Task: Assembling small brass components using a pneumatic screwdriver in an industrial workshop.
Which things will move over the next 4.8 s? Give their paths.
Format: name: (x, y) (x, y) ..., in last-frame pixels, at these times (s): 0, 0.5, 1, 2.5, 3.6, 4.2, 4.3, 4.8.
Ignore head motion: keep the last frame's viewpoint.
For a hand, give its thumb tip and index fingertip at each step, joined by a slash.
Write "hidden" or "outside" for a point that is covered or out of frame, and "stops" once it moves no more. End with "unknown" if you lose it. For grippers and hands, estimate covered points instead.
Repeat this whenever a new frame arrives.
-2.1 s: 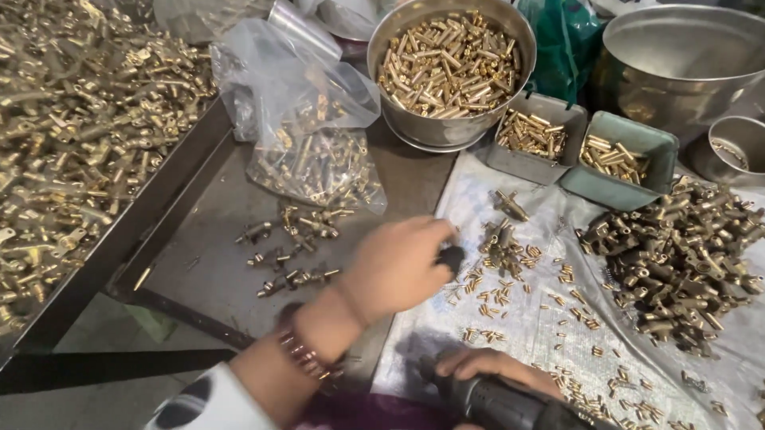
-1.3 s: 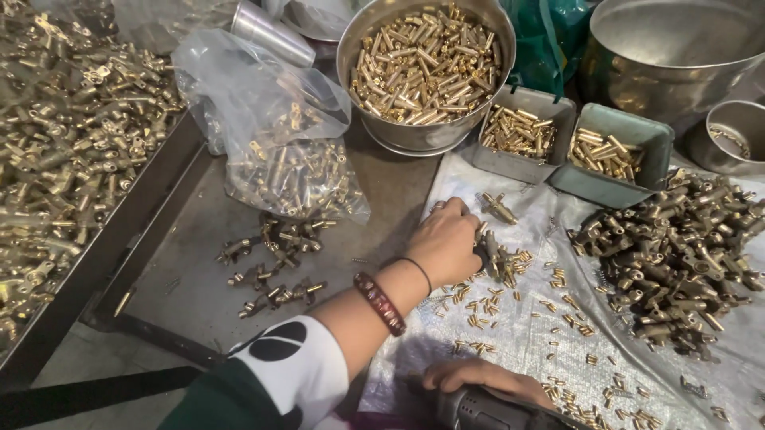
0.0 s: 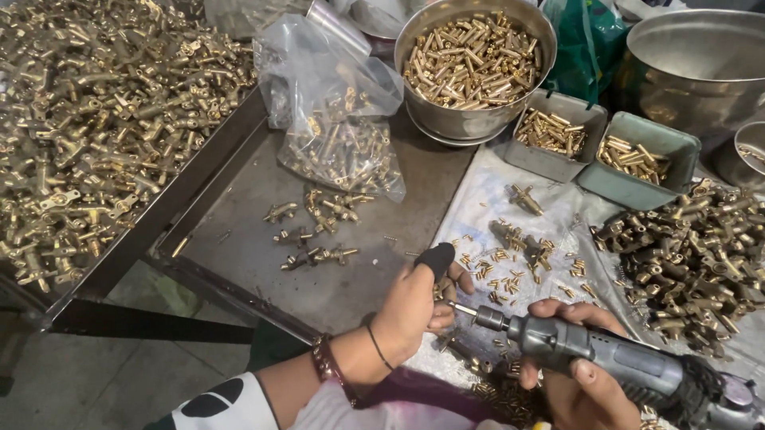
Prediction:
gray power screwdriver: (616, 361) (598, 379) (601, 373) (608, 357) (610, 350) (599, 354) (588, 365) (547, 395)
brass valve body: (443, 290) (445, 297) (446, 305) (330, 254) (330, 254) (330, 254) hidden hidden
brass valve body: (509, 235) (509, 235) (509, 235) (456, 290) (452, 292) (433, 260) (374, 216) hidden
left hand: (446, 253)/(458, 283) (448, 273)/(470, 284) (458, 279)/(478, 296) (466, 278)/(478, 294) (452, 272)/(480, 273) (424, 255)/(434, 265) (390, 220)/(383, 218) (530, 216)/(545, 206)
right hand: (581, 367)/(567, 312) (550, 385)/(563, 332) (565, 385)/(559, 326) (574, 361)/(576, 315) (587, 352)/(568, 308) (564, 358)/(561, 313) (552, 372)/(551, 323) (511, 396)/(507, 357)

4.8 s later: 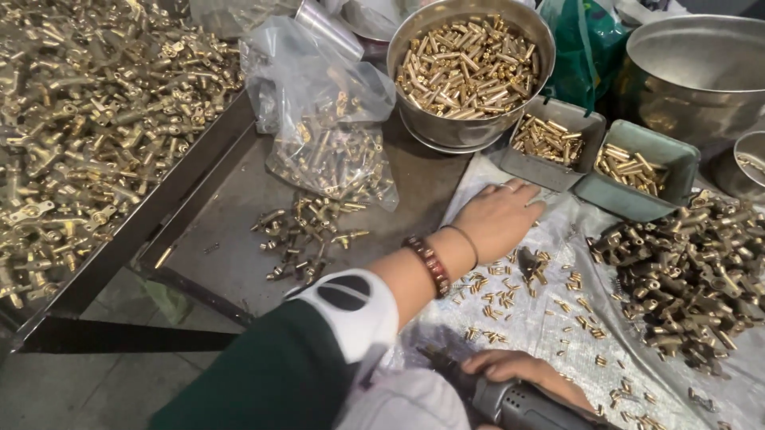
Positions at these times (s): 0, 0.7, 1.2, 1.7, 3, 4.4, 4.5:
gray power screwdriver: (532, 410) (534, 394) (549, 384) (584, 379) (556, 407) (546, 428) outside
brass valve body: (526, 203) (460, 192) (397, 230) (440, 317) (436, 311) (423, 332) (420, 334)
left hand: (517, 221)/(532, 211) (444, 194)/(464, 187) (389, 201)/(413, 213) (451, 285)/(465, 306) (447, 285)/(463, 302) (429, 298)/(455, 304) (427, 298)/(453, 304)
right hand: (495, 410)/(492, 369) (485, 410)/(491, 363) (493, 395)/(508, 350) (544, 387)/(554, 331) (501, 416)/(523, 367) outside/(526, 385) outside/(522, 387)

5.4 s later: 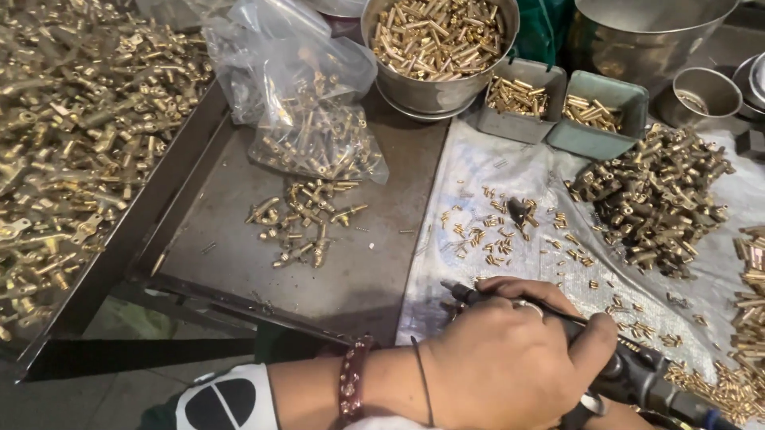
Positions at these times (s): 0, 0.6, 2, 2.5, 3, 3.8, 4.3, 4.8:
gray power screwdriver: (592, 356) (567, 342) (552, 395) (556, 389) (560, 387) (595, 352) (581, 364) (550, 393)
brass valve body: hidden hidden (437, 297) (431, 292) (526, 385) (435, 289) (429, 290) (435, 302)
left hand: (562, 387)/(596, 327) (479, 287)/(504, 279) (445, 263)/(464, 287) (433, 255)/(455, 276) (530, 414)/(582, 346) (431, 253)/(457, 263) (432, 242)/(473, 286) (451, 265)/(476, 288)
right hand: (529, 334)/(513, 296) (515, 358)/(522, 301) (572, 404)/(536, 368) (569, 388)/(537, 357) (574, 370)/(554, 349) (565, 373)/(579, 315) (597, 359)/(569, 328) (573, 396)/(547, 373)

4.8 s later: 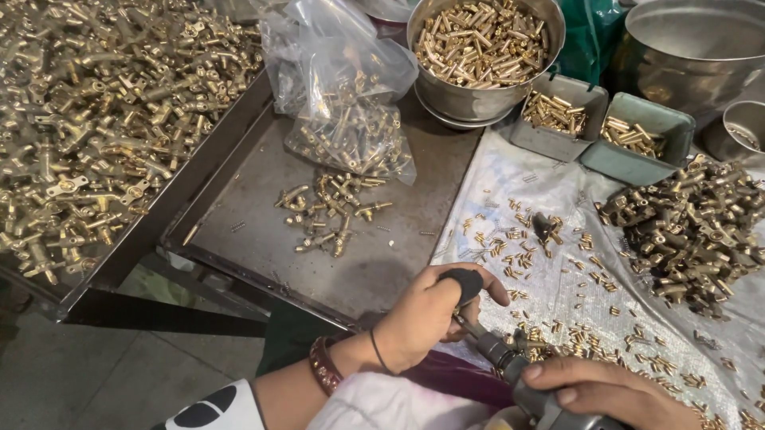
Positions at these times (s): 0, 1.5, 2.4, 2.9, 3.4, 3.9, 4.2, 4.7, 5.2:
gray power screwdriver: (568, 418) (608, 393) (595, 396) (581, 403) (573, 408) (585, 406) (671, 366) (668, 376) (602, 384)
brass valve body: hidden (471, 303) (465, 294) (461, 300) (460, 310) (466, 313) (422, 274) (358, 219) (358, 219)
brass valve body: hidden hidden hidden hidden hidden hidden (516, 346) (525, 347) (478, 296)
left hand: (479, 276)/(502, 301) (480, 288)/(487, 294) (483, 261)/(495, 303) (480, 269)/(496, 303) (487, 284)/(501, 314) (487, 285)/(503, 312) (438, 254)/(443, 237) (514, 350)/(536, 333) (494, 277)/(502, 297)
right hand: (592, 424)/(567, 397) (569, 396)/(587, 350) (604, 402)/(584, 363) (605, 407)/(574, 373) (594, 412)/(559, 382) (587, 411)/(559, 382) (612, 375)/(653, 332) (620, 371)/(655, 334) (558, 393)/(585, 347)

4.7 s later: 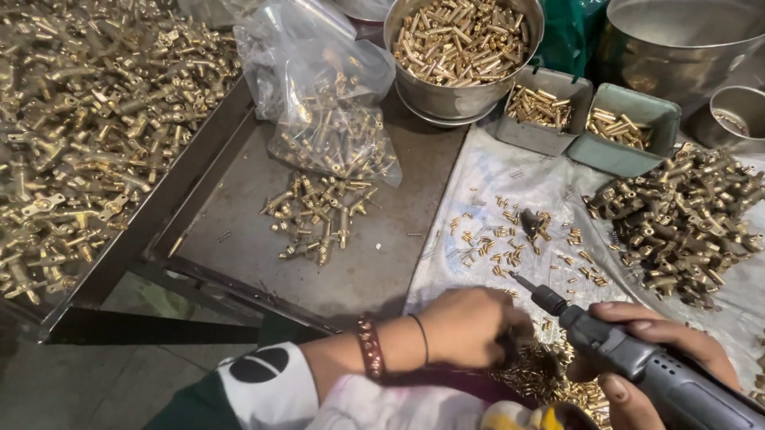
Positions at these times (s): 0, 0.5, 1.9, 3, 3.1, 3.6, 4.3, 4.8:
gray power screwdriver: (651, 368) (587, 378) (626, 352) (632, 355) (656, 351) (729, 330) (715, 332) (657, 333)
brass valve body: (512, 343) (463, 294) (453, 308) (462, 306) (454, 269) (372, 214) stops
brass valve body: hidden hidden hidden hidden hidden hidden (576, 328) (495, 269)
left hand: (503, 346)/(524, 328) (481, 273)/(489, 293) (461, 278)/(490, 284) (464, 281)/(491, 288) (455, 263)/(468, 269) (535, 360)/(577, 350) (553, 358)/(575, 348) (479, 291)/(498, 263)
right hand: (604, 364)/(638, 326) (544, 389)/(569, 342) (619, 370)/(598, 313) (633, 379)/(605, 315) (652, 368)/(630, 323) (754, 360)/(738, 332) (746, 349)/(730, 328) (652, 335)/(646, 314)

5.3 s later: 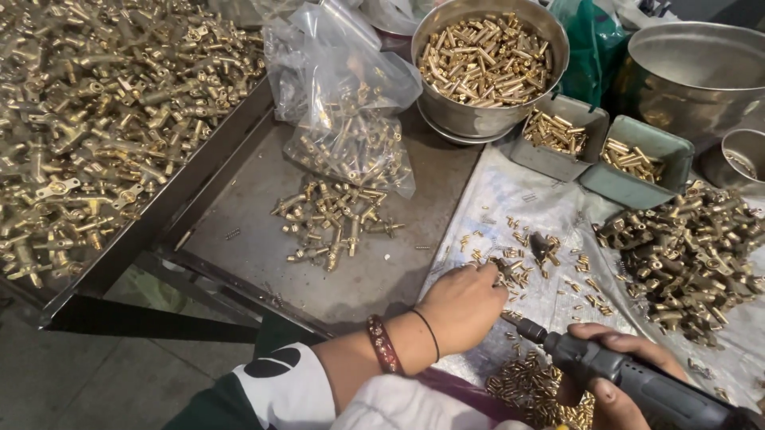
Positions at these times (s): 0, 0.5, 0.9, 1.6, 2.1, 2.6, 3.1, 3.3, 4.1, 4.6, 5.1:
gray power screwdriver: (633, 380) (652, 383) (593, 401) (592, 386) (600, 402) (576, 416) (585, 404) (590, 407) (500, 427) (516, 422) (547, 397)
brass valve body: (495, 284) (449, 284) (438, 302) (432, 312) (430, 309) (436, 318) (436, 317) (439, 319) hidden hidden hidden
brass valve body: (504, 270) (495, 266) (495, 266) (495, 266) (495, 266) (495, 266) (495, 266) (495, 266) (495, 266) (501, 260) (451, 262)
left hand: (483, 309)/(494, 304) (461, 263)/(462, 280) (449, 268)/(460, 299) (434, 289)/(458, 290) (440, 271)/(461, 291) (447, 279)/(469, 301) (429, 295)/(456, 295) (432, 298)/(460, 297) (436, 277)/(448, 252) (484, 283)/(500, 271) (454, 242)/(466, 242)
right hand: (601, 379)/(614, 341) (608, 398)/(629, 338) (559, 419)/(574, 358) (571, 407)/(569, 342) (580, 421)/(588, 357) (593, 416)/(563, 377) (565, 414)/(569, 361) (568, 412)/(561, 362) (504, 429)/(476, 400) (518, 422)/(490, 397) (500, 405)/(507, 367)

